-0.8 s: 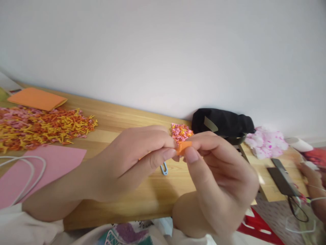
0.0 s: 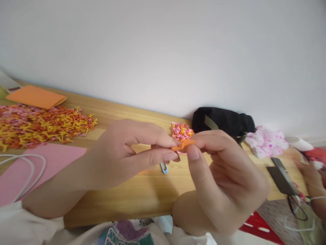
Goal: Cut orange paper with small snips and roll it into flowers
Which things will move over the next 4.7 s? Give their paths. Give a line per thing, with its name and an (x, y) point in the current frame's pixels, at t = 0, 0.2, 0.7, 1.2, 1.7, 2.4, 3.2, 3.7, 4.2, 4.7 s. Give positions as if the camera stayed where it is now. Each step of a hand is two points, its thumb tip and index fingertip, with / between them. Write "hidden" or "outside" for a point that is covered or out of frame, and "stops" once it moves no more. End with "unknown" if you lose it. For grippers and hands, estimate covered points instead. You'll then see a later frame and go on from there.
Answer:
fringed orange paper flower: (184, 144) (185, 144) (184, 145) (184, 144) (184, 142) (182, 140) (181, 142) (179, 150) (175, 153) (179, 143)
left hand: (175, 151)/(176, 165) (175, 149)/(177, 164) (172, 151)/(175, 167) (174, 150)/(175, 167) (173, 143)/(178, 158) (174, 145)/(173, 159) (173, 146)/(175, 159) (175, 155)/(176, 158) (181, 162)/(167, 162) (176, 152)/(176, 155)
right hand: (194, 145)/(186, 153) (193, 147)/(186, 154) (192, 145)/(185, 153) (192, 145)/(187, 150) (189, 146)/(181, 146) (189, 145)/(181, 142) (189, 146)/(178, 145) (187, 152)/(178, 152) (177, 160)/(175, 160) (186, 145)/(180, 150)

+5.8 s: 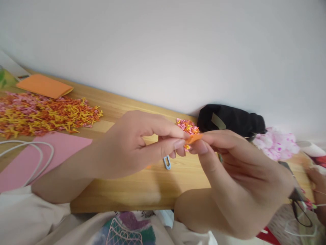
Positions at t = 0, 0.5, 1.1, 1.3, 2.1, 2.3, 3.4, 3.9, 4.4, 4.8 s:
fringed orange paper flower: (194, 139) (194, 140) (191, 143) (193, 142) (196, 139) (196, 139) (182, 129) (194, 128) (196, 131) (192, 133)
left hand: (179, 138)/(186, 156) (185, 143)/(180, 155) (188, 145)/(184, 150) (187, 142)/(186, 148) (187, 140)/(187, 154) (190, 144)/(185, 157) (194, 140)/(174, 148) (193, 147)/(193, 150) (187, 130)/(185, 139) (189, 140)/(185, 137)
right hand: (200, 141)/(195, 146) (199, 142)/(195, 148) (196, 146)/(192, 146) (197, 145)/(196, 147) (199, 141)/(197, 145) (199, 142)/(198, 146) (193, 149)/(190, 133) (198, 139)/(194, 132) (201, 136)/(195, 141) (195, 140)/(190, 142)

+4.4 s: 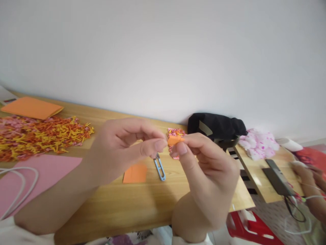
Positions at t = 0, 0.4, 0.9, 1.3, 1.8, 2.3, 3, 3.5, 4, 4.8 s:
fringed orange paper flower: (175, 141) (172, 143) (173, 144) (172, 144) (171, 143) (170, 142) (172, 145) (171, 146) (170, 146) (163, 138)
left hand: (168, 141)/(166, 149) (170, 149)/(166, 147) (172, 150)/(181, 149) (169, 148)/(178, 146) (165, 142)/(174, 146) (165, 145)/(174, 145) (166, 150)/(177, 156) (165, 148)/(170, 154) (165, 146)/(168, 151) (164, 140)/(164, 141)
right hand: (180, 145)/(175, 150) (176, 149)/(170, 151) (179, 148)/(171, 152) (175, 150)/(169, 152) (174, 151)/(167, 149) (175, 149)/(168, 147) (180, 150)/(172, 150) (176, 152)/(166, 152) (173, 155)/(166, 152) (169, 155)/(167, 132)

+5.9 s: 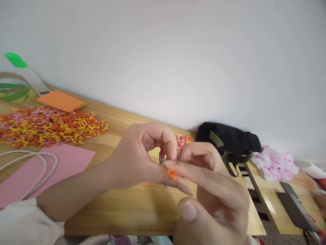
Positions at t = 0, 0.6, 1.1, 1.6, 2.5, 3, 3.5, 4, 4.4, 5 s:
fringed orange paper flower: (172, 176) (159, 172) hidden hidden hidden hidden hidden hidden hidden hidden
left hand: (189, 187)/(168, 161) (185, 198)/(166, 149) (162, 176)/(148, 167) (57, 85)/(29, 62) (139, 178)/(143, 166) (142, 176)/(143, 169) (143, 175)/(144, 169) (144, 173)/(144, 170) (145, 170)/(145, 170) (145, 164)/(147, 157)

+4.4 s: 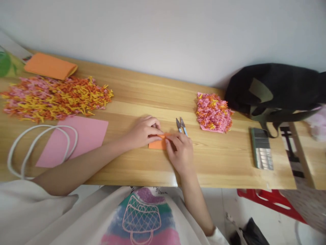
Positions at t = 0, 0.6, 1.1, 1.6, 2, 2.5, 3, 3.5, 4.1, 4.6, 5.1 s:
small blue thread snips: (182, 128) (182, 128) (182, 128) (182, 128) (181, 126) (186, 111) (181, 112) (172, 113) stops
small orange paper strip: (161, 136) (158, 137) (166, 135) (171, 130) (170, 113) (166, 105) (169, 108) (163, 98) (169, 107) stops
left hand: (162, 137)/(162, 136) (161, 131)/(162, 123) (148, 89)/(148, 95) (174, 125)/(171, 126) (170, 110)/(165, 111) (163, 103)/(159, 105) (167, 111)/(164, 114) (164, 101)/(158, 106) (168, 110)/(162, 114) stops
right hand: (167, 139)/(164, 138) (165, 139)/(162, 141) (170, 139)/(169, 142) (176, 132)/(174, 135) (184, 131)/(185, 122) (178, 114)/(180, 119) (181, 103)/(177, 115) (178, 107)/(169, 122) (176, 107)/(169, 124) stops

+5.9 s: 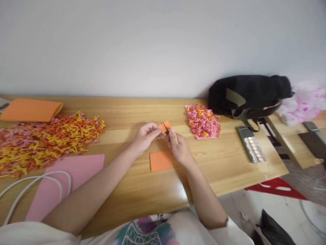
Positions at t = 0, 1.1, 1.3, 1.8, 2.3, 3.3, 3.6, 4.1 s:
right hand: (171, 127)/(168, 143) (169, 127)/(168, 143) (169, 127)/(168, 143) (170, 128)/(168, 144) (169, 127)/(168, 144) (170, 130)/(164, 138) stops

